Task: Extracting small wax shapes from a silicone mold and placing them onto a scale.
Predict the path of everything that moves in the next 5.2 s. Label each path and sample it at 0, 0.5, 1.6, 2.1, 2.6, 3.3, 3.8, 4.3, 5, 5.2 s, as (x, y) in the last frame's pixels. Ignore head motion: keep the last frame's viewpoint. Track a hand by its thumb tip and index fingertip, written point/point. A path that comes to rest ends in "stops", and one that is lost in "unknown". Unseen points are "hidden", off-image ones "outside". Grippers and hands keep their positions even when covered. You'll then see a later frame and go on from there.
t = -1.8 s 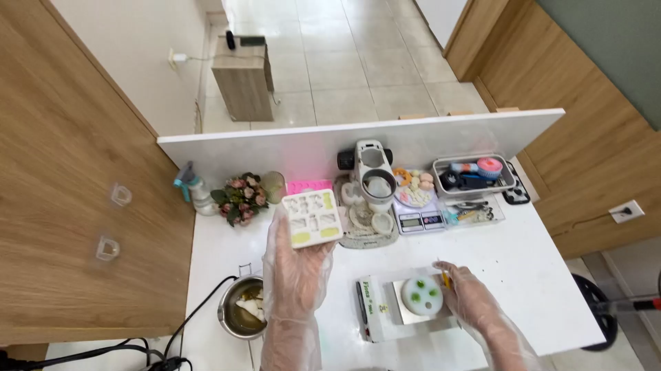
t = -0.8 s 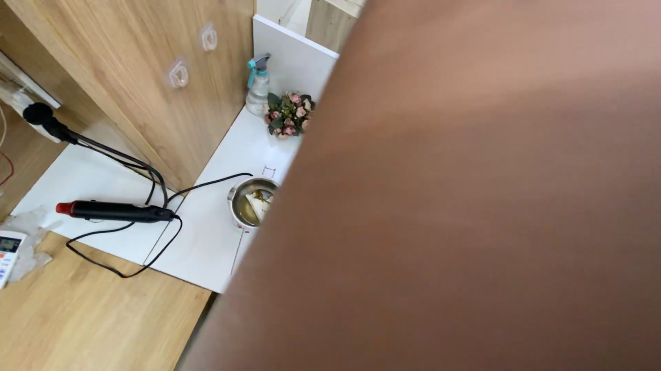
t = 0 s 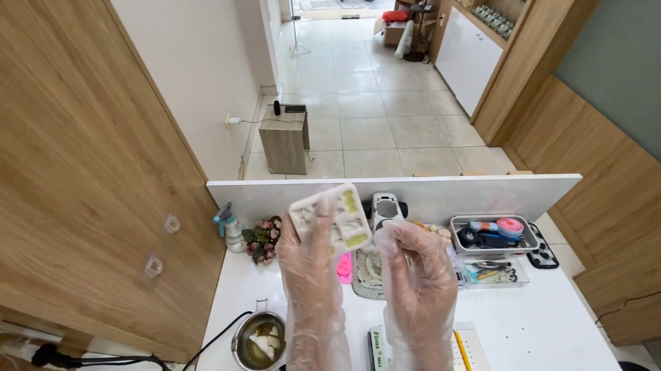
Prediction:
white square silicone mold: (330, 221) (338, 225) (343, 245) (351, 245) (348, 246) (371, 268) stops
small yellow-green wax shape: (355, 240) (360, 242) (365, 264) hidden hidden (385, 293) (388, 298) stops
left hand: (325, 211)/(325, 205) (331, 211)/(332, 208) (349, 231)/(339, 222) (355, 234)/(347, 223) (351, 238)/(347, 228) (375, 245)/(375, 243) (377, 249)/(379, 248) stops
right hand: (391, 249)/(398, 232) (419, 255)/(422, 254) (396, 269)/(422, 245) (367, 257)/(388, 226) (369, 261)/(383, 231) (405, 241)/(390, 258) (410, 245)/(390, 259) (413, 247)/(392, 258) (402, 251)/(390, 257) (405, 250)/(390, 252)

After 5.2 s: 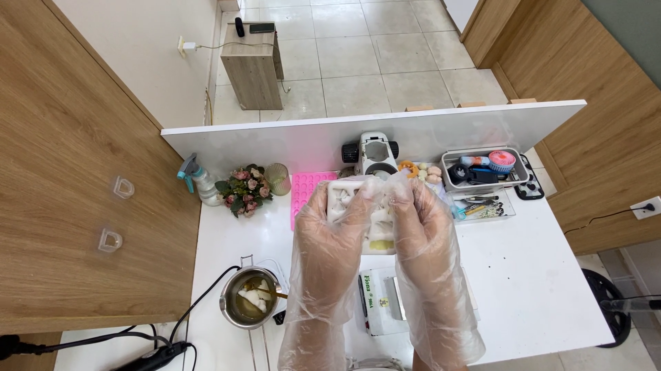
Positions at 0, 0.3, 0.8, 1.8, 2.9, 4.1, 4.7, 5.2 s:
white square silicone mold: (364, 216) (364, 216) (365, 216) (366, 215) (345, 187) (350, 233) (239, 351) outside
small yellow-green wax shape: (381, 244) (383, 245) (384, 244) (383, 242) hidden hidden (264, 362) outside
left hand: (368, 191)/(369, 189) (370, 189)/(372, 187) (371, 188)/(372, 188) (371, 191)/(372, 188) (308, 188)/(326, 173) (321, 209)/(338, 212) (195, 349)/(228, 344) (194, 358)/(226, 370)
right hand: (398, 190)/(380, 192) (400, 190)/(382, 189) (404, 188)/(383, 190) (405, 184)/(381, 193) (383, 196)/(375, 187) (372, 204)/(361, 208) (267, 289)/(275, 260) (298, 317)/(319, 325)

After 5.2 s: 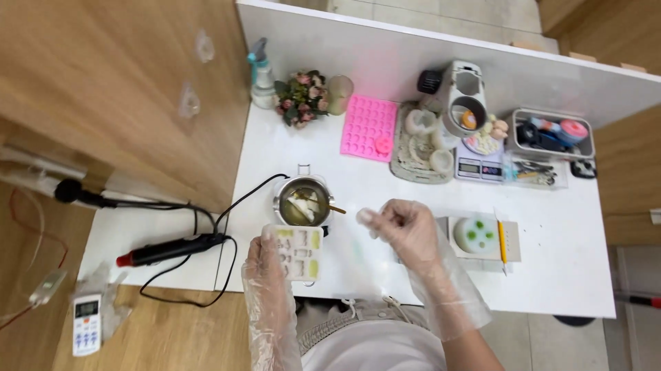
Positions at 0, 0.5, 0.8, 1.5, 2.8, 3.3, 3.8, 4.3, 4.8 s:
white square silicone mold: (293, 253) (347, 243) (368, 253) (375, 282) (362, 259) (374, 266) (376, 260) (377, 255) (372, 245)
small round translucent cup mold: (441, 162) (441, 162) (441, 162) (422, 163) (362, 221) stops
small yellow-green wax shape: (313, 269) (361, 266) (383, 274) (394, 294) (378, 278) (400, 271) (401, 266) (404, 260) (404, 254)
left hand: (265, 229)/(285, 248) (329, 214)/(341, 233) (348, 230)/(356, 239) (360, 276)/(355, 268) (337, 243)/(349, 265) (374, 246)/(367, 248) (376, 234)/(370, 241) (377, 243)/(368, 226) (372, 238)/(355, 237)
right hand: (363, 218)/(379, 230) (435, 244)/(444, 219) (489, 160)/(493, 161) (427, 161)/(438, 165) (413, 241)/(405, 236) (390, 236)/(382, 251) (393, 228)/(379, 242) (396, 223)/(383, 236) (402, 231)/(395, 244)

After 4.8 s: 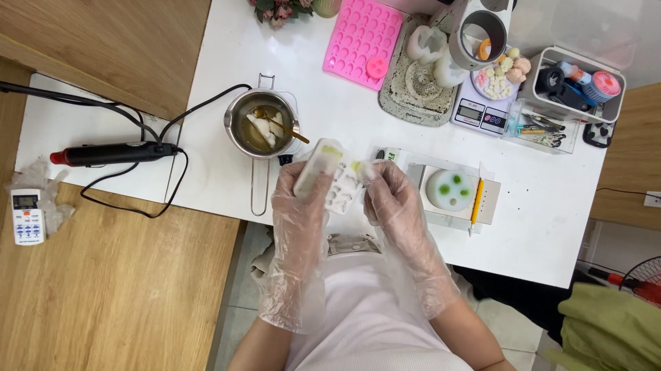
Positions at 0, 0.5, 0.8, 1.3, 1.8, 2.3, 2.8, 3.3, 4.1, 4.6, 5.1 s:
white square silicone mold: (333, 178) (335, 186) (335, 188) (340, 162) (346, 157) (315, 152) (307, 149) (304, 155) (322, 156) (322, 160) (315, 163)
small yellow-green wax shape: (365, 194) (366, 189) (366, 189) (367, 175) (371, 171) (346, 158) (340, 151) (338, 152) (358, 160) (357, 163) (351, 167)
left hand: (331, 170)/(318, 166) (349, 201)/(331, 164) (348, 203)/(331, 166) (351, 183)/(342, 163) (356, 169)/(362, 176) (334, 164)/(336, 166) (325, 155)/(333, 163) (319, 160)/(327, 157) (339, 169)/(344, 171) (342, 171)/(343, 171) (332, 175)/(339, 184)
right hand: (369, 168)/(360, 180) (371, 167)/(366, 191) (372, 169)/(367, 191) (378, 162)/(367, 175) (385, 156)/(373, 169) (377, 167)/(378, 156) (358, 191)/(380, 148) (348, 195)/(375, 151) (355, 188)/(372, 148) (360, 188)/(369, 160) (353, 192)/(362, 163)

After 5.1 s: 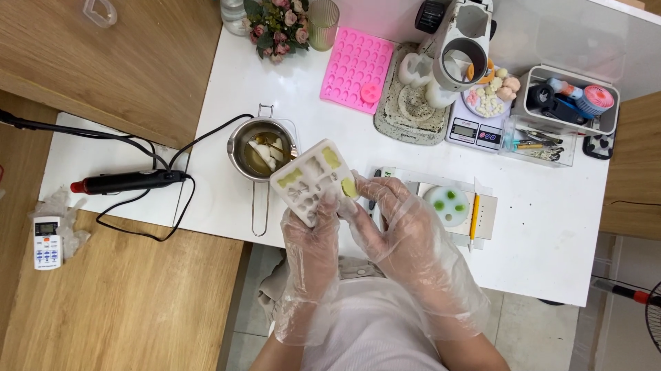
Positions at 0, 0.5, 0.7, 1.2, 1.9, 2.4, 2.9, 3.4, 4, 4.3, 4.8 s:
white square silicone mold: (315, 183) (343, 176) (341, 175) (345, 171) (361, 178) (355, 194) (361, 200) (358, 184) (336, 177) (340, 183) (330, 183)
small yellow-green wax shape: (348, 187) (372, 189) (370, 189) (373, 187) (393, 195) (390, 212) (392, 218) (391, 200) (368, 190) (372, 196) (362, 195)
left hand: (331, 194)/(339, 203) (356, 188)/(361, 190) (358, 182)/(358, 189) (359, 183)/(362, 184) (372, 192)/(378, 189) (375, 220)/(372, 192) (375, 228)/(373, 203) (367, 192)/(380, 199) (351, 186)/(358, 195) (358, 190)/(361, 194) (347, 189)/(351, 194)
right hand: (351, 210)/(358, 182) (380, 161)/(365, 185) (378, 162)/(358, 183) (388, 158)/(365, 178) (399, 161)/(370, 156) (395, 176)/(368, 173) (409, 196)/(388, 183) (430, 185)/(404, 167) (417, 191)/(424, 211) (406, 217)/(401, 195) (399, 201)/(396, 195)

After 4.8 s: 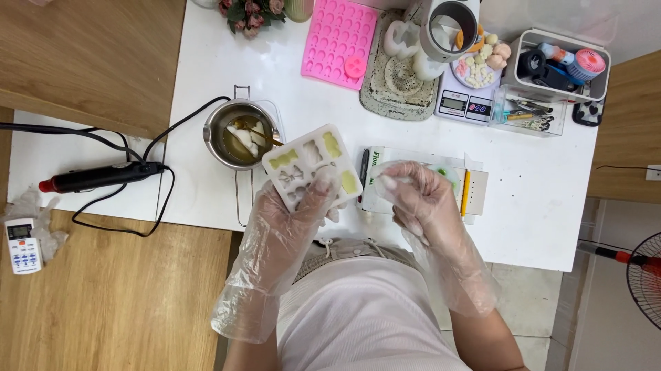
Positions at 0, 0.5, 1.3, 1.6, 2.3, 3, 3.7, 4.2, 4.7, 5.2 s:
white square silicone mold: (312, 171) (331, 179) (354, 194) (356, 194) (361, 196) (346, 181) (332, 161) (325, 161) (322, 175) (377, 169)
small yellow-green wax shape: (348, 182) (365, 196) (382, 217) (387, 217) (389, 219) (376, 198) (355, 178) (350, 178) (348, 187) (403, 181)
left hand: (331, 177)/(336, 181) (350, 193)/(353, 183) (368, 208)/(372, 202) (368, 207)/(376, 198) (371, 205)/(380, 200) (357, 187)/(368, 198) (334, 167)/(354, 169) (327, 169)/(343, 173) (326, 182)/(339, 191) (376, 177)/(383, 192)
right hand: (388, 183)/(384, 177) (385, 200)/(375, 188) (396, 216)/(390, 206) (398, 217)/(395, 207) (398, 222)/(393, 210) (387, 197)/(387, 195) (362, 197)/(366, 165) (360, 195)/(360, 163) (356, 198)/(357, 178) (407, 200)/(413, 177)

